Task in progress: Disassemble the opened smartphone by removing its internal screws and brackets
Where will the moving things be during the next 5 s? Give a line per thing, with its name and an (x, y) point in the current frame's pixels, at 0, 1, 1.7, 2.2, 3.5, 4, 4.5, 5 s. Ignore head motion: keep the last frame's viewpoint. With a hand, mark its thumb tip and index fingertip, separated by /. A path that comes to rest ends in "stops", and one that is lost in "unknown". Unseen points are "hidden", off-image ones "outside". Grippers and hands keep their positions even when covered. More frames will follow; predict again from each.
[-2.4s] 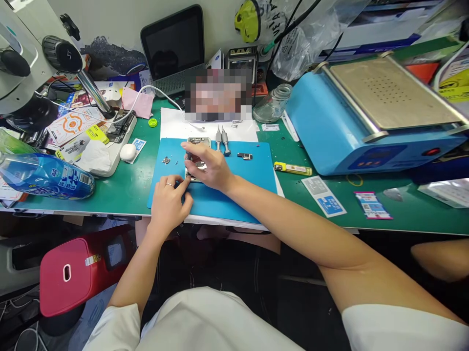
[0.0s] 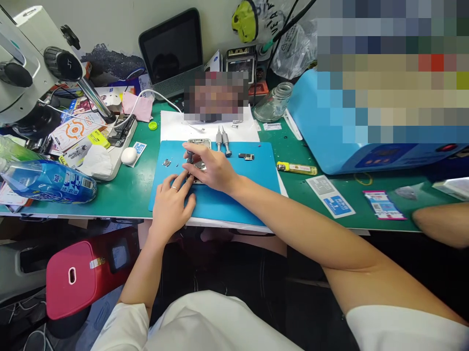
gray precision screwdriver: (191, 158) (192, 157) (195, 153) (197, 152) (201, 148) stops
right hand: (186, 166)/(180, 148) (189, 164)/(183, 145) (191, 160)/(189, 139) (192, 160)/(191, 138) stops

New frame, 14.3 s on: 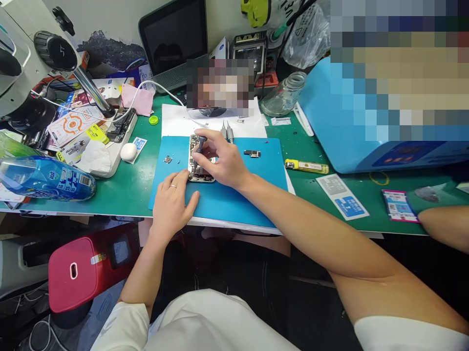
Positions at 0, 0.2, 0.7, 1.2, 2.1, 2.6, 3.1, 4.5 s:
gray precision screwdriver: (199, 147) (200, 147) (201, 147) (228, 124) (233, 145) stops
small black and silver phone module: (253, 153) (253, 153) (253, 153) (253, 153) (253, 153) (253, 153) (252, 153) (172, 145)
right hand: (195, 156)/(192, 135) (194, 157)/(191, 136) (195, 155)/(193, 134) (223, 132)/(225, 112) (241, 148)/(230, 149) (252, 143)/(239, 138) (252, 156)/(246, 141) (212, 130)/(206, 133)

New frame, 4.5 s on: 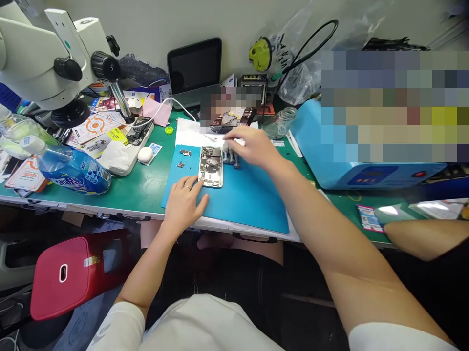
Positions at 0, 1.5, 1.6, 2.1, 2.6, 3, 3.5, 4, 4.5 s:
gray precision screwdriver: (225, 152) (225, 152) (225, 152) (232, 149) (242, 149) (249, 144) (256, 144) (245, 146) (226, 156)
right hand: (224, 142)/(218, 144) (240, 155)/(233, 157) (238, 154)/(231, 155) (228, 164)/(226, 161) (235, 155)/(232, 154) (249, 144)/(243, 142) (257, 139)/(249, 140) (232, 156)/(232, 138) (213, 168)/(212, 149)

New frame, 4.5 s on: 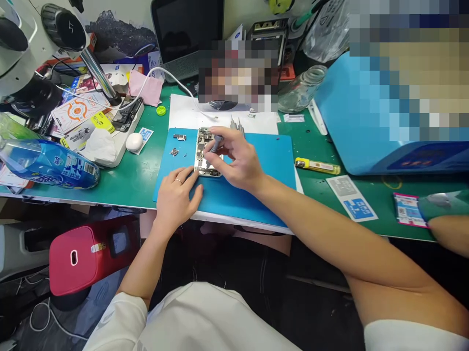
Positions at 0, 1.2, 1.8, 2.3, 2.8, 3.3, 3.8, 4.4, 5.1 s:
gray precision screwdriver: (215, 144) (209, 148) (210, 144) (207, 147) (203, 154) stops
right hand: (206, 157)/(204, 133) (202, 159)/(198, 139) (203, 154)/(201, 132) (202, 158)/(198, 136) (201, 163)/(193, 145) (201, 162)/(195, 143) (202, 160)/(197, 142) (200, 161)/(195, 141) (202, 159)/(194, 138)

